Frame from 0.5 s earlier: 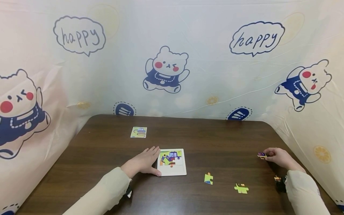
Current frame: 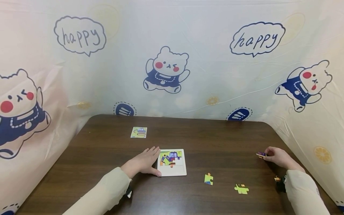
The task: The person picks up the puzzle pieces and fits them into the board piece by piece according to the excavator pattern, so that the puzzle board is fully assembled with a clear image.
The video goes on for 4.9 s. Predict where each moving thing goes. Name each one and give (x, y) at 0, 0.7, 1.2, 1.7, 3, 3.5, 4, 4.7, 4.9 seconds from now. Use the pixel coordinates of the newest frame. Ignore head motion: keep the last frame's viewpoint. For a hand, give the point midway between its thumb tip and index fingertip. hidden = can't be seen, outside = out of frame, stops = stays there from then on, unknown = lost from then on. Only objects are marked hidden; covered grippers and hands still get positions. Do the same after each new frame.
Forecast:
purple and red puzzle piece: (261, 155) (245, 147) (220, 145) (198, 150) (178, 160) stops
right hand: (260, 157) (244, 150) (219, 147) (196, 152) (175, 162) (173, 164) (173, 164) (193, 171) (198, 176)

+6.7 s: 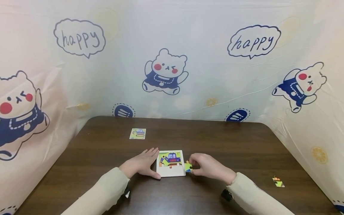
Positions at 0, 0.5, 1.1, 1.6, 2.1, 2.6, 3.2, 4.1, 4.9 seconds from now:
green puzzle piece with blue corner: (188, 167) (169, 171) (163, 170) stops
right hand: (186, 170) (168, 171) (162, 172) (160, 172) (159, 172) (159, 173) (157, 172) (178, 163) (221, 175)

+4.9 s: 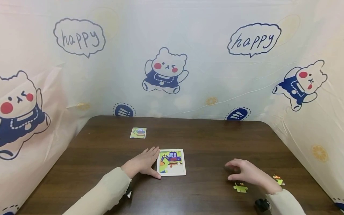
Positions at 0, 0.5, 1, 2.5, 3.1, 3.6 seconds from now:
green puzzle piece with side tabs: (240, 188) (240, 188) (240, 187) (191, 166) (172, 168) (170, 169)
right hand: (221, 173) (236, 187) (237, 187) (188, 168) (171, 170) (168, 170)

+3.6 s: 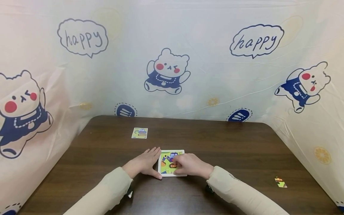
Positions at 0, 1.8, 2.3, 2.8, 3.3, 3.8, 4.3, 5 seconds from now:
green and orange puzzle piece: (281, 182) (281, 182) (281, 182) (281, 182) (280, 181) (280, 182) (279, 179) (253, 159)
right hand: (170, 171) (206, 160) (240, 161) (264, 172) (276, 183) (278, 185) (276, 181) (248, 162)

